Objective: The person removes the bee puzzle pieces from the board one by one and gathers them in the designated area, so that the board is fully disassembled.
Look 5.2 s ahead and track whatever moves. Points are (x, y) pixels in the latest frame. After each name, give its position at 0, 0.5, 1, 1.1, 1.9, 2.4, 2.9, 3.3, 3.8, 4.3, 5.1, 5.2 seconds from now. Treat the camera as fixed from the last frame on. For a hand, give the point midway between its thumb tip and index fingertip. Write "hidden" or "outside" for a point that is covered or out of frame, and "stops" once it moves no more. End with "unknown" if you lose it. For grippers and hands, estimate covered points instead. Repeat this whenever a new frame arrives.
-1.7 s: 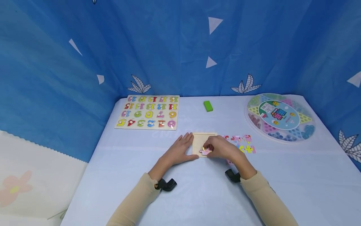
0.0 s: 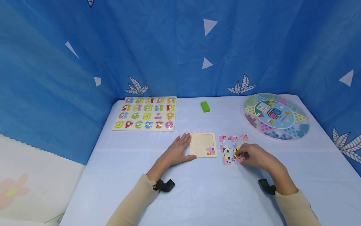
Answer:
right hand: (239, 162) (239, 163) (239, 164) (239, 164) (224, 156) (211, 152) stops

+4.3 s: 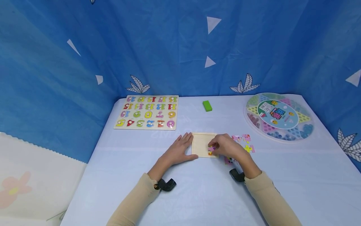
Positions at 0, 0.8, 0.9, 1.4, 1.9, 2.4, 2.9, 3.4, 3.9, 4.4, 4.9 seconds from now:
pink and orange corner jigsaw piece: (212, 151) (211, 151) (212, 151) (214, 148) (215, 146) (225, 149) (241, 153) (251, 158) (254, 160) stops
right hand: (210, 152) (210, 154) (210, 153) (212, 150) (214, 148) (223, 150) (239, 155) (250, 161) (253, 164) stops

